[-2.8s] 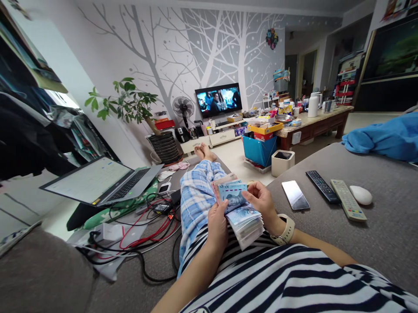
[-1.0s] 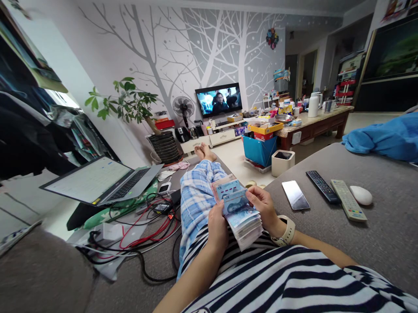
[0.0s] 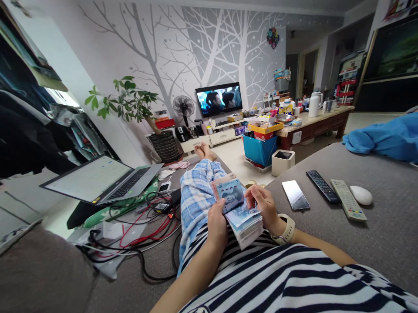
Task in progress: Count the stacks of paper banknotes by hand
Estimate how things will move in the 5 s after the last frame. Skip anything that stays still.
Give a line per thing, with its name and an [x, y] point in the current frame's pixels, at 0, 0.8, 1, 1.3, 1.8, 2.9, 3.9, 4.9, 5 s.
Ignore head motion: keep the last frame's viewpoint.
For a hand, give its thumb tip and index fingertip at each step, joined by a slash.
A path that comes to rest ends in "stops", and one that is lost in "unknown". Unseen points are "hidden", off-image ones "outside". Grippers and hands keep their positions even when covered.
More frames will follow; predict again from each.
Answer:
right hand: [252, 187]/[246, 199] [242, 191]/[247, 198] stops

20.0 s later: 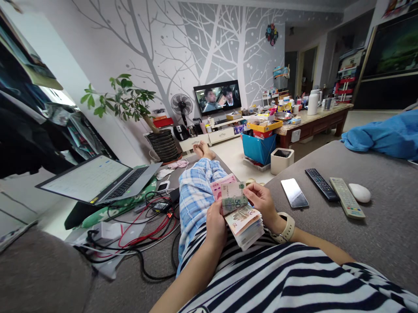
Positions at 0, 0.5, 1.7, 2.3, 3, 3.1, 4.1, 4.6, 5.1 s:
right hand: [244, 189]/[247, 198] [244, 190]/[247, 198] [241, 192]/[249, 200] [242, 191]/[248, 200] [241, 193]/[243, 198] [242, 193]/[243, 198] [244, 192]/[245, 199] [252, 195]/[244, 200] [241, 216]/[236, 209]

